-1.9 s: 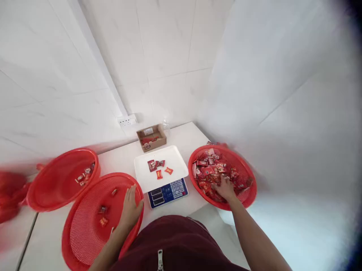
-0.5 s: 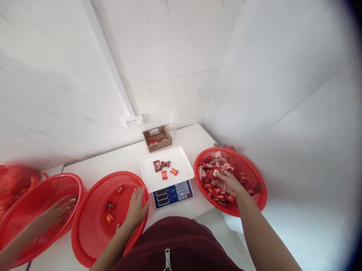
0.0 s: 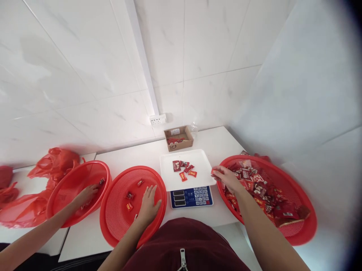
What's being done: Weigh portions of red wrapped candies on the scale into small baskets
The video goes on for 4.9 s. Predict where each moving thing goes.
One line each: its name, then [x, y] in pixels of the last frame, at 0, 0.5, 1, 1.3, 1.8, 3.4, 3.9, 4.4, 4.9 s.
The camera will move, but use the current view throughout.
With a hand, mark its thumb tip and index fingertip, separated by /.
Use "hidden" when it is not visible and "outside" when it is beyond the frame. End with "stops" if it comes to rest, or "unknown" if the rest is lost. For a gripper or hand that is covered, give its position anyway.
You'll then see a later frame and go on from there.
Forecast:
red mesh basket: [134, 207] [134, 207] [134, 207] [134, 207] [134, 207] hidden [81, 207] stops
red mesh basket: [79, 193] [79, 193] [79, 193] [79, 193] [79, 193] hidden [113, 167] [128, 173] [131, 171]
small red and white candy: [214, 173] [191, 166] stops
small orange-red candy: hidden hidden [257, 191] [200, 184] [177, 171] [177, 171] [177, 171] [177, 171] hidden

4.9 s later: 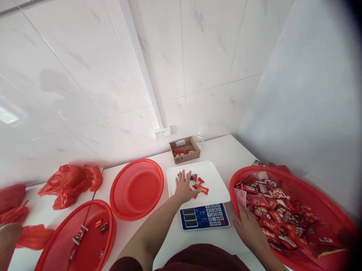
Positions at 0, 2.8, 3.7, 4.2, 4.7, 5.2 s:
portion of red wrapped candies: [195, 183] [145, 196] stops
red candy with pale label: hidden hidden [251, 194] [182, 179] stops
handful of red wrapped candies: hidden hidden hidden hidden [259, 210] [283, 218]
left hand: [201, 192]/[191, 173] [178, 193]/[173, 184] [190, 205]/[187, 194] [179, 209]/[176, 199] [189, 207]/[186, 196] [189, 209]/[187, 199]
right hand: [235, 217]/[237, 204] [262, 216]/[268, 207] [249, 194]/[247, 193] [242, 191]/[240, 184] [264, 221]/[258, 205] [280, 210]/[284, 203]

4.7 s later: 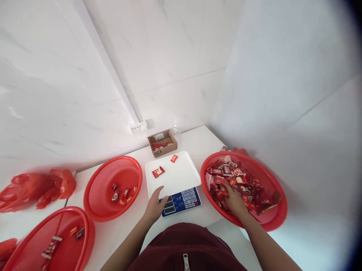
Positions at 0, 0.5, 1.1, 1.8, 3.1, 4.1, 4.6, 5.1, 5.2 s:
red packet with white lettering: hidden hidden hidden [178, 179] [170, 176] stops
dark red candy packet: hidden hidden hidden [186, 182] [183, 188] [168, 191] [168, 194] [165, 196] [164, 191]
small orange-red candy: hidden hidden hidden [195, 180] [202, 190] [200, 180] [199, 176] [179, 174] [179, 174]
handful of red wrapped candies: [224, 188] [238, 192] [240, 191] [190, 194] [199, 202] [221, 190] [201, 187] [199, 201] [199, 201]
left hand: [165, 196]/[163, 187] [165, 198]/[164, 189] [167, 198]/[165, 190] [179, 180]/[180, 179] [178, 186]/[181, 188] [163, 189]/[165, 193] [162, 193]/[165, 195] [158, 195]/[162, 197] [159, 192]/[162, 193]
right hand: [227, 196]/[223, 184] [236, 185]/[240, 180] [238, 180]/[240, 180] [186, 185]/[184, 181] [194, 192]/[189, 186] [222, 181]/[223, 182] [197, 176]/[197, 176] [197, 192]/[195, 190] [198, 193]/[197, 190]

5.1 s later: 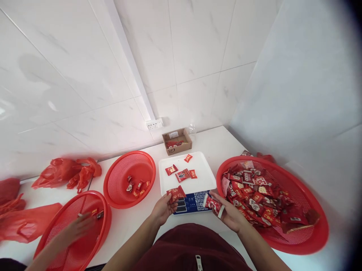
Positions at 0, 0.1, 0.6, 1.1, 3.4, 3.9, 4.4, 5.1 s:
red mesh basket: [74, 233] [74, 233] [74, 233] [74, 233] [74, 233] [74, 233] [74, 233] [56, 221]
red mesh basket: [130, 179] [130, 179] [130, 179] [130, 179] [126, 186] [127, 190] [127, 200] [120, 212]
dark red candy packet: [176, 193] [176, 189] [179, 184] stops
handful of red wrapped candies: [214, 204] [214, 204] [223, 201] hidden hidden hidden hidden hidden
left hand: [171, 192]/[174, 194] [171, 189]/[174, 190] [172, 196]/[172, 195] [169, 199]/[169, 200] [113, 191]/[101, 191] [111, 192]/[107, 188] [111, 195]/[105, 195] [104, 207]/[101, 202]
right hand: [212, 195]/[210, 192] [213, 195]/[211, 192] [223, 192]/[220, 188] [227, 199]/[228, 193] [224, 203]/[224, 199] stops

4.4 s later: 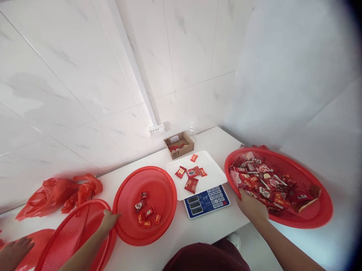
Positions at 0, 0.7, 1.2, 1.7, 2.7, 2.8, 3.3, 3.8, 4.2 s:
red mesh basket: [78, 239] [71, 243] [80, 223] [123, 197] [146, 212] [147, 210] [149, 206] [153, 195] [153, 195]
red mesh basket: [145, 205] [142, 219] [133, 232] [77, 265] stops
red packet with white lettering: [193, 172] [193, 172] [193, 172] [193, 172] [196, 172] [194, 173] [172, 177] [161, 216] [161, 216]
dark red candy packet: [191, 184] [191, 184] [191, 184] [191, 184] [190, 184] [192, 180] [174, 185] [154, 202] [154, 202]
left hand: [120, 210]/[112, 211] [113, 225]/[108, 220] [106, 233]/[106, 216] [104, 241]/[118, 222] [168, 242]/[170, 227] [165, 246]/[169, 230] [164, 251]/[166, 229] [62, 225]/[67, 217] [69, 246]/[78, 230]
right hand: [240, 195]/[238, 193] [240, 196]/[238, 191] [240, 196]/[238, 191] [241, 197]/[238, 191] [186, 186]/[184, 174] [189, 180]/[187, 173] [171, 175]/[168, 170] [195, 166]/[195, 159] [179, 177]/[176, 173]

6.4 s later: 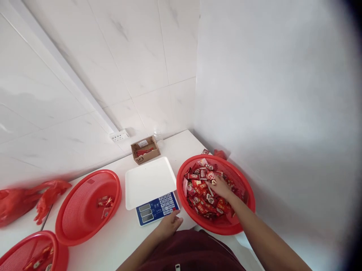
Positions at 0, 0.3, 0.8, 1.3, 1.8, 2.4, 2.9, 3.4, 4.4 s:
plain red candy packets: hidden hidden hidden hidden hidden [214, 178] [205, 187] [207, 190] [159, 191]
red and white patterned candies: hidden hidden hidden hidden hidden hidden hidden [195, 192] [135, 223]
left hand: [184, 219]/[182, 212] [191, 210]/[190, 215] [193, 208]/[191, 214] [192, 208]/[191, 215] [192, 208]/[190, 215] [181, 200]/[180, 201] [196, 178]/[207, 183] [191, 179]/[203, 184] [134, 212]/[137, 213]
right hand: [208, 181]/[210, 174] [209, 189]/[204, 186] [205, 191]/[202, 180] [213, 182]/[210, 180] [208, 187]/[206, 183] [218, 181]/[214, 179] [211, 190]/[201, 185] [212, 192]/[203, 188] [159, 195]/[159, 192]

